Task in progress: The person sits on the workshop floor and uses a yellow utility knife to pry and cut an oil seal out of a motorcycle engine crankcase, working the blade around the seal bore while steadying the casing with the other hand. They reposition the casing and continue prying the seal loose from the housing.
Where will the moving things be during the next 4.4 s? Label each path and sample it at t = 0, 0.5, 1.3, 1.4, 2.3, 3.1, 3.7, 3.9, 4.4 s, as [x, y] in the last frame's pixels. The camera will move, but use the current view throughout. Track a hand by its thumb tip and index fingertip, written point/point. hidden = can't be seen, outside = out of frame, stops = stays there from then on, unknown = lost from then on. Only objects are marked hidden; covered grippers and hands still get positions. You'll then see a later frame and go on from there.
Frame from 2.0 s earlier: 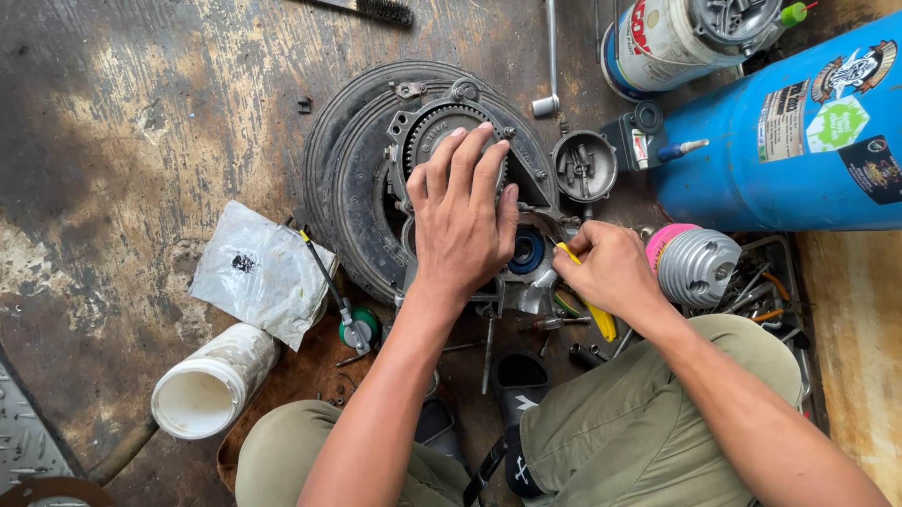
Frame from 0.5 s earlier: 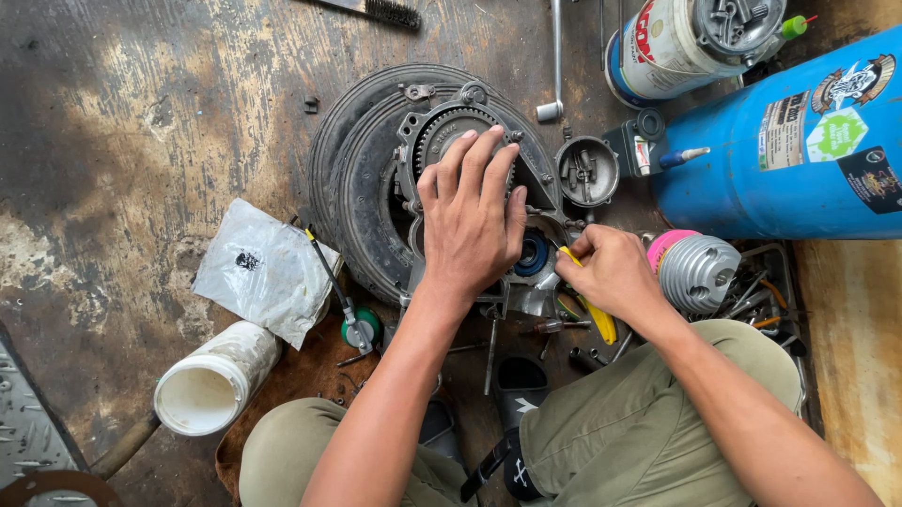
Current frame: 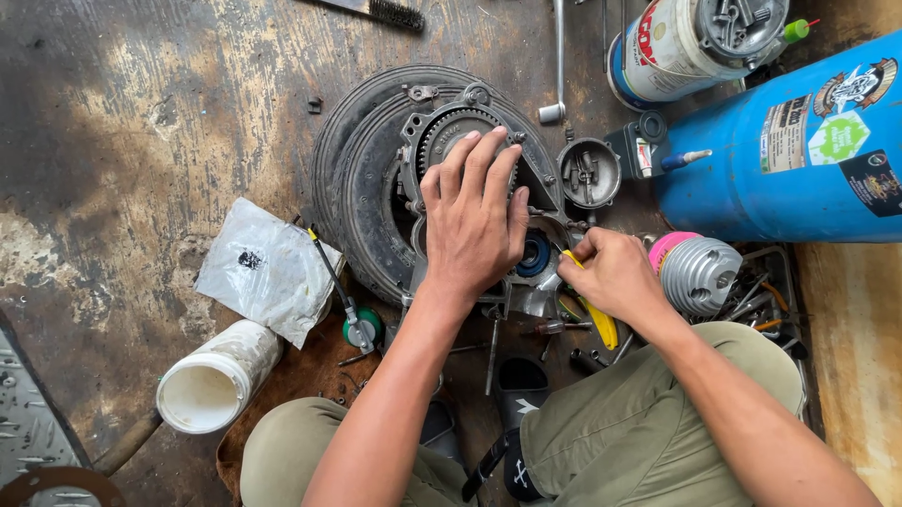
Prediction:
yellow utility knife: [591, 299] [589, 298] [622, 299] [628, 299] [628, 269] [553, 299] [628, 264] [614, 279] [603, 290]
metal engine crankcase with gears: [493, 231] [491, 229] [489, 224] [489, 224] [489, 224] [488, 214] stops
left hand: [522, 195]/[511, 145] [520, 194]/[511, 146] [564, 230]/[553, 201] [591, 256]/[575, 227] [279, 99]/[191, 43] [486, 159]/[480, 118] [476, 158]/[469, 117] stops
right hand: [564, 262]/[581, 259] [561, 264]/[580, 259] [590, 269]/[595, 265] [600, 271]/[601, 264] [630, 222]/[625, 220] [558, 273]/[567, 248] [607, 265]/[621, 219] [590, 258]/[603, 236] [580, 258]/[599, 238]

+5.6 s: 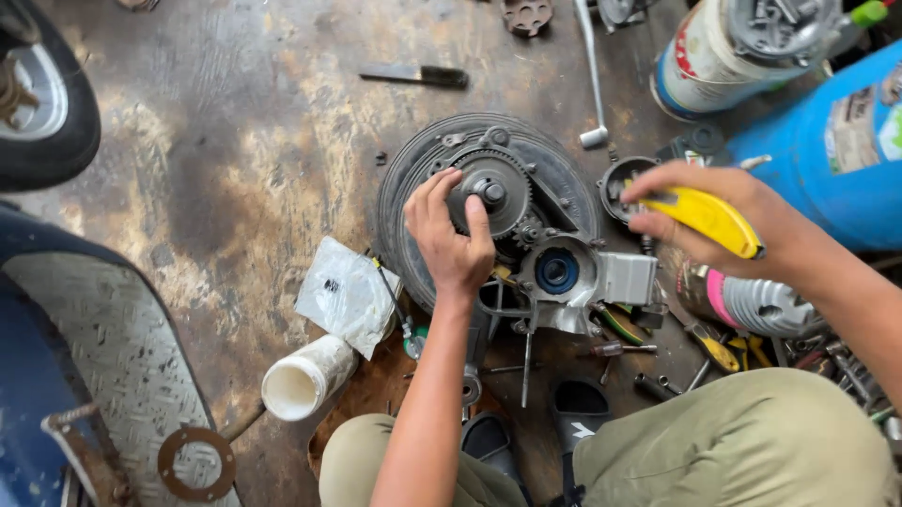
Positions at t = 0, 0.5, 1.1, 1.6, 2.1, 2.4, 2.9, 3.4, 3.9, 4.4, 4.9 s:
yellow utility knife: [698, 214] [634, 205] [608, 223] [590, 201] [584, 198] [580, 194] stops
metal engine crankcase with gears: [517, 241] [517, 243] [525, 242] [515, 228] [516, 224] [515, 221] [515, 228] stops
left hand: [474, 197]/[457, 171] [470, 188]/[445, 164] [469, 218]/[443, 197] [469, 230]/[421, 216] stops
right hand: [639, 231]/[627, 202] [630, 196]/[604, 182] [592, 252]/[578, 237] [570, 233]/[558, 221] [565, 225]/[551, 221] stops

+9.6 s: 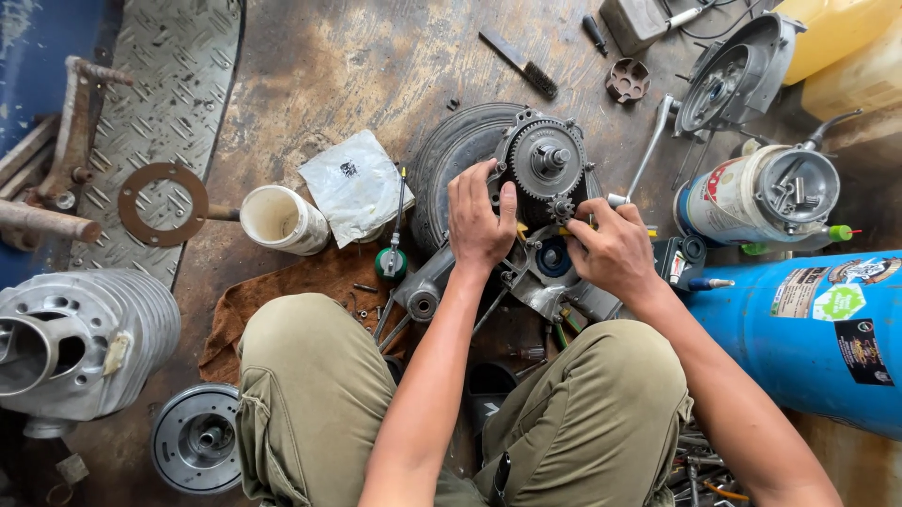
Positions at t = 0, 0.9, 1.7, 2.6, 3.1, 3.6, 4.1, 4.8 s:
yellow utility knife: [603, 230] [626, 219] [600, 201] [624, 206] [605, 249] [609, 233] stops
left hand: [511, 184]/[493, 160] [573, 221]/[572, 212] [441, 144]/[444, 170] [412, 120]/[410, 117] [504, 173]/[500, 142] [509, 180]/[497, 150] stops
right hand: [574, 240]/[572, 227] [601, 224]/[603, 209] [577, 201]/[579, 189] [604, 200]/[609, 191] [585, 252]/[590, 241] [580, 244]/[576, 231] stops

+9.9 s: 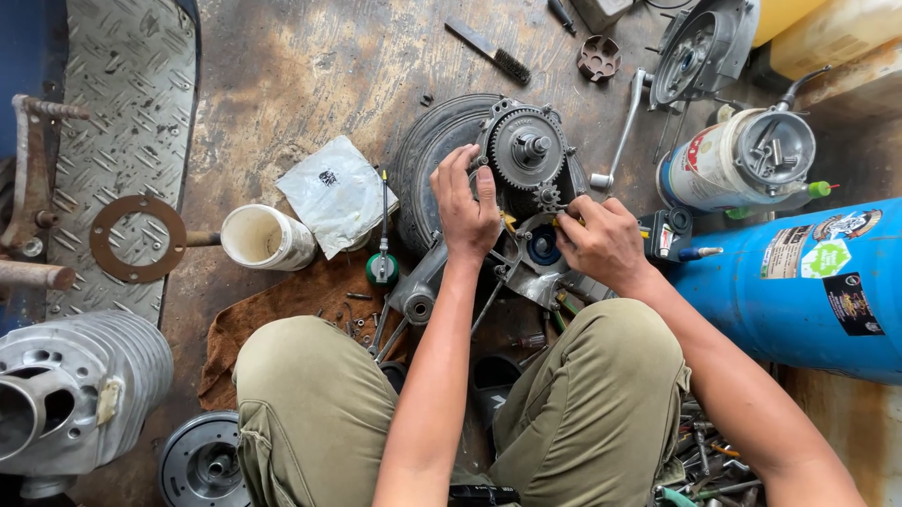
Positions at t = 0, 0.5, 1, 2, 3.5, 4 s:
right hand: [559, 233]/[561, 219] [559, 231]/[560, 219] [559, 231]/[563, 221] [561, 233]/[563, 221] [566, 236]/[569, 225] [565, 238]/[572, 234]

